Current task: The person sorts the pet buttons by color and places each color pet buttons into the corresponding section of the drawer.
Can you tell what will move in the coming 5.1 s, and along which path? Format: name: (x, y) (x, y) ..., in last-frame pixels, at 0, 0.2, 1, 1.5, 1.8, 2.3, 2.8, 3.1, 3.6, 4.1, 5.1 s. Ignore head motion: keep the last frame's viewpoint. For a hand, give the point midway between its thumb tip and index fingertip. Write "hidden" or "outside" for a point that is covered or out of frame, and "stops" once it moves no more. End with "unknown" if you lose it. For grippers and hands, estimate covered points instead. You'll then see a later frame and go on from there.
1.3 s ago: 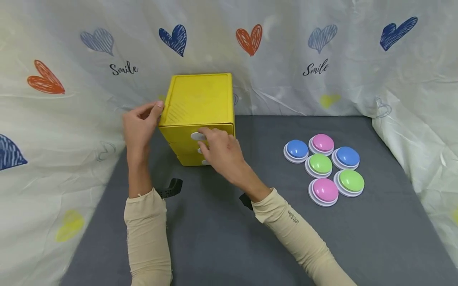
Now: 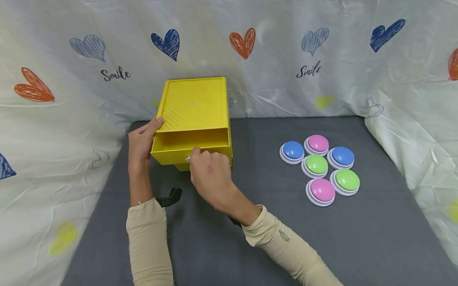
yellow top drawer: (190, 151) (190, 155) (191, 163) (194, 166) stops
blue pet button: (292, 151) (292, 151) (292, 151) (292, 151) (292, 151) (290, 150) (290, 151) (290, 145) (263, 131) (189, 142) (170, 164)
left hand: (151, 122) (151, 123) (152, 130) (154, 126) (154, 125) (153, 125) (152, 126) (152, 127) (153, 125) (153, 127) (150, 131)
right hand: (185, 162) (185, 168) (188, 180) (215, 158) (272, 132) (272, 147) (272, 148) (271, 142) (245, 127) (174, 141) (157, 166)

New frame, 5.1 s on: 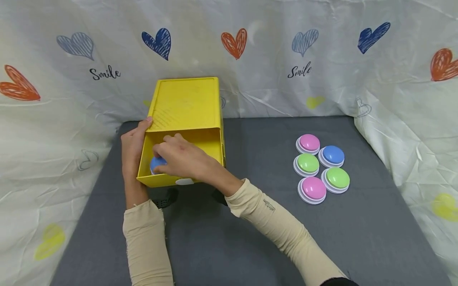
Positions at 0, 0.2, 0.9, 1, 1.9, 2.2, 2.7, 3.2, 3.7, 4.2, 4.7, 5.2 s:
blue pet button: (332, 156) (332, 156) (332, 156) (332, 156) (331, 154) (331, 154) (331, 154) (334, 153) (308, 142) (219, 137) (197, 151) (200, 157)
right hand: (148, 166) (146, 161) (229, 138) (242, 138) (312, 153) (312, 154) (311, 152) (317, 150) (291, 139) (205, 135) (179, 150) (182, 156)

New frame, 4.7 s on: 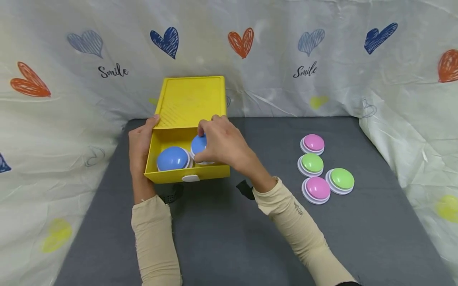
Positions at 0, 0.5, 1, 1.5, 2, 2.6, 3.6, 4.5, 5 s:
yellow top drawer: (188, 165) (188, 165) (188, 165) (188, 165) (187, 162) (189, 144) (191, 135) stops
yellow middle drawer: hidden hidden hidden hidden hidden (187, 158) (195, 151) (194, 163) (196, 166)
right hand: (186, 147) (189, 153) (180, 156) (180, 175) (181, 172) (184, 149) (187, 151) (192, 178) (192, 185)

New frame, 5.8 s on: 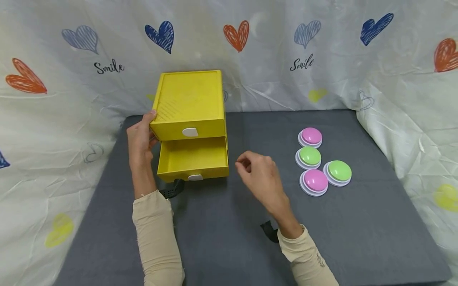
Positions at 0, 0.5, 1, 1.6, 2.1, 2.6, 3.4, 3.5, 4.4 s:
pink pet button: (314, 182) (311, 180) (311, 180) (310, 176) (289, 157) (232, 147) (191, 155) (187, 157) (176, 161)
right hand: (224, 163) (291, 172) (294, 175) (294, 170) (274, 155) (219, 145) (178, 153) (175, 156) (163, 161)

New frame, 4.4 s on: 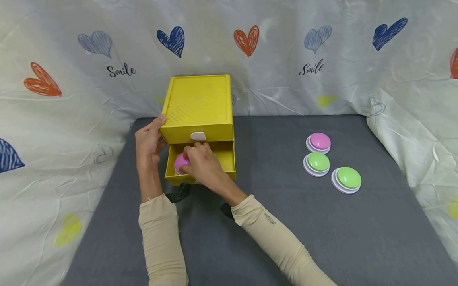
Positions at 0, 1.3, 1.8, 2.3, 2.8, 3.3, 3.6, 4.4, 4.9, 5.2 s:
pink pet button: (319, 142) (316, 141) (317, 141) (318, 136) (305, 142) (258, 152) (225, 154) (211, 163) (211, 164) (219, 160)
right hand: (171, 163) (298, 140) (299, 140) (300, 134) (287, 139) (242, 149) (210, 151) (198, 164) (199, 159) (192, 179)

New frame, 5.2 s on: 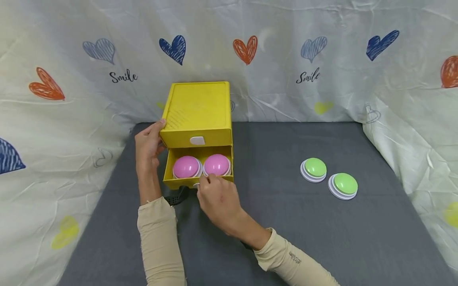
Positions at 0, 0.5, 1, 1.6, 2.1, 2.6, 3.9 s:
yellow middle drawer: (198, 170) (198, 169) (199, 163) (198, 155) stops
yellow bottom drawer: hidden hidden hidden (198, 166) (198, 166) (203, 165) (203, 178)
right hand: (191, 182) (191, 182) (192, 171) (191, 158) (191, 155) (198, 168) (196, 195)

